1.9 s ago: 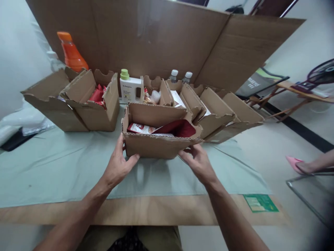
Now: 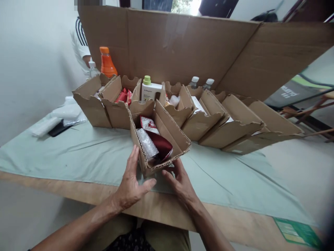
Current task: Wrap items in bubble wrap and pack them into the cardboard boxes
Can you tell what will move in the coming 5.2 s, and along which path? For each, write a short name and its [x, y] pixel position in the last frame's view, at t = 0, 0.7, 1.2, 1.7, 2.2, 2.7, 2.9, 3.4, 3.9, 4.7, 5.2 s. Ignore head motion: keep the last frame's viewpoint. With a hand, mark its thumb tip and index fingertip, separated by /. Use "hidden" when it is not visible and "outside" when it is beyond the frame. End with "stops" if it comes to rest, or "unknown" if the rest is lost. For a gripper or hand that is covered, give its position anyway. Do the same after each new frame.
cardboard box with maroon packet: [157, 143] [151, 128] [149, 111] [149, 106] [149, 93] stops
cardboard box with red snack bags: [120, 103] [120, 103] [120, 103] [120, 103] [120, 103] [116, 103] [106, 114] [143, 165] [164, 138] [169, 132] [166, 136]
bubble wrap strip: [68, 112] [68, 112] [68, 112] [68, 112] [68, 112] [68, 112] [68, 112] [68, 112] [68, 112] [68, 113] [56, 123]
left hand: [152, 176]/[140, 147] [136, 153]/[137, 137] [143, 137]/[135, 123] [147, 142]/[140, 124] [142, 193]/[151, 177] [119, 177]/[124, 167] [105, 172]/[104, 157] [102, 179]/[91, 156] [137, 156]/[130, 133] [71, 117]/[70, 113] [38, 129]/[42, 126]
right hand: [163, 168]/[165, 154] [160, 154]/[159, 146] [156, 150]/[154, 139] [156, 151]/[153, 141] [155, 147]/[150, 140] [124, 107]/[121, 108] [122, 124]/[119, 128] [199, 191]/[201, 162] [177, 162]/[181, 156] [176, 161]/[179, 159] [176, 160]/[180, 158]

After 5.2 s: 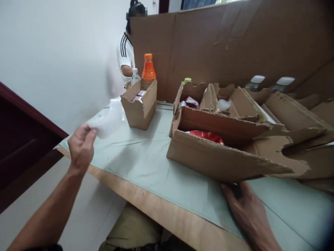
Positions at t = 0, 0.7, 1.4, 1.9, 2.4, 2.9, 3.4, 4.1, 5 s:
bubble wrap strip: [106, 123] [202, 204] [199, 203] [200, 199] [200, 200] [188, 193] [180, 185] [180, 184] [182, 189]
left hand: [98, 128]/[99, 126] [170, 183]/[166, 171] [158, 184]/[153, 168] [198, 207]/[188, 196] [191, 200]/[187, 197] [147, 173]/[142, 173] unknown
right hand: [223, 183]/[227, 181] [223, 223]/[220, 220] [249, 227]/[251, 223] [233, 224]/[230, 215] [236, 226]/[233, 217] [252, 230]/[249, 221] [242, 222]/[242, 210] [216, 210]/[212, 195] [233, 205]/[234, 200]

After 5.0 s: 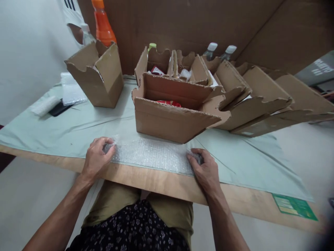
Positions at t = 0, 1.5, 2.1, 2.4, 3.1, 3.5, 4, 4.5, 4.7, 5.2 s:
bubble wrap strip: [152, 154] [122, 140] [124, 139] [122, 139] [125, 148] [123, 152] [123, 151] [124, 156] [123, 154] [124, 162]
left hand: [113, 146]/[112, 143] [109, 163]/[112, 153] [111, 154]/[112, 142] [114, 161]/[114, 148] [116, 161]/[119, 155] [114, 171]/[118, 161] [115, 164]/[117, 154] [114, 157]/[116, 150] [110, 156]/[110, 148] [110, 167]/[108, 148]
right hand: [189, 155]/[190, 152] [134, 167]/[134, 149] [136, 164]/[125, 158] [135, 160]/[124, 157] [134, 168]/[128, 162] [130, 166]/[124, 163] [131, 167]/[124, 161] [129, 169]/[125, 157] [129, 164]/[124, 155] [132, 169]/[125, 161]

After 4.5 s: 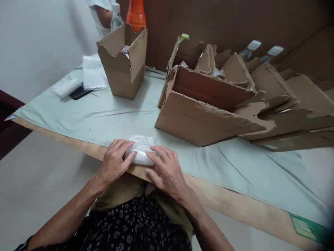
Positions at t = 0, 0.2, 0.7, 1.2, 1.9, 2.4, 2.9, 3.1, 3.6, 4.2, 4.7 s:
cardboard box with red snack bags: [204, 109] [204, 109] [204, 109] [204, 109] [204, 109] [210, 114] [210, 109] [218, 100] [204, 118] [212, 130] [165, 136]
bubble wrap strip: [140, 151] [140, 148] [141, 156] [146, 166] [183, 178] [283, 113] [230, 124] [219, 126] stops
left hand: [134, 150]/[135, 143] [131, 149]/[130, 140] [133, 160]/[127, 140] [143, 165]/[136, 142] [170, 142]/[177, 117] [178, 123]/[189, 118] [178, 123]/[189, 117] [173, 119]/[178, 88] [182, 129]/[174, 109] [170, 140]/[160, 117] [138, 139]/[128, 119]
right hand: [147, 164]/[145, 152] [147, 159]/[142, 150] [153, 165]/[146, 157] [158, 177]/[164, 150] [208, 182]/[205, 172] [301, 95]/[284, 103] [221, 114]/[215, 117] [286, 102]/[272, 98] [225, 142]/[223, 142] [224, 164]/[223, 156] [182, 175]/[196, 153]

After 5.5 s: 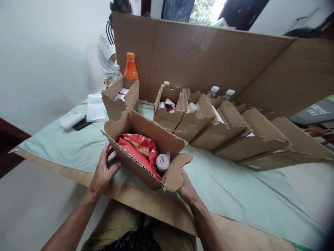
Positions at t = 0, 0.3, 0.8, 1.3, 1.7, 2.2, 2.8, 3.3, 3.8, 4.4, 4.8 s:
cardboard box with red snack bags: [144, 153] [149, 147] [147, 137] [140, 126] [138, 126] [142, 112] [147, 101] stops
cardboard box with white and purple packs: [121, 98] [121, 98] [121, 98] [121, 98] [121, 98] [121, 98] [121, 98] [116, 112] [140, 147] [143, 137] [170, 136]
left hand: [121, 159]/[113, 141] [127, 142]/[125, 124] unknown
right hand: [165, 176]/[165, 163] [161, 172]/[162, 167] [155, 164]/[156, 157] [146, 160]/[150, 143] [148, 159]/[147, 144] [149, 158]/[148, 145] [149, 158]/[146, 148] [149, 157]/[146, 149] [158, 152]/[156, 147] [169, 150]/[165, 144] [190, 143]/[184, 145]

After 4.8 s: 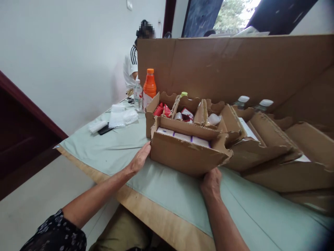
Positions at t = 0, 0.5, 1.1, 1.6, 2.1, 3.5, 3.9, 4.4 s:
bubble wrap strip: [98, 126] [100, 124] [130, 163] [183, 196] [190, 203] [183, 200] [178, 201] [180, 220]
left hand: [150, 144]/[156, 141] [102, 127]/[101, 123] [119, 169]/[119, 173] [145, 179]/[150, 187] [169, 215]/[174, 208] [156, 188]/[158, 176] [149, 180]/[148, 182] [159, 233]/[163, 213]

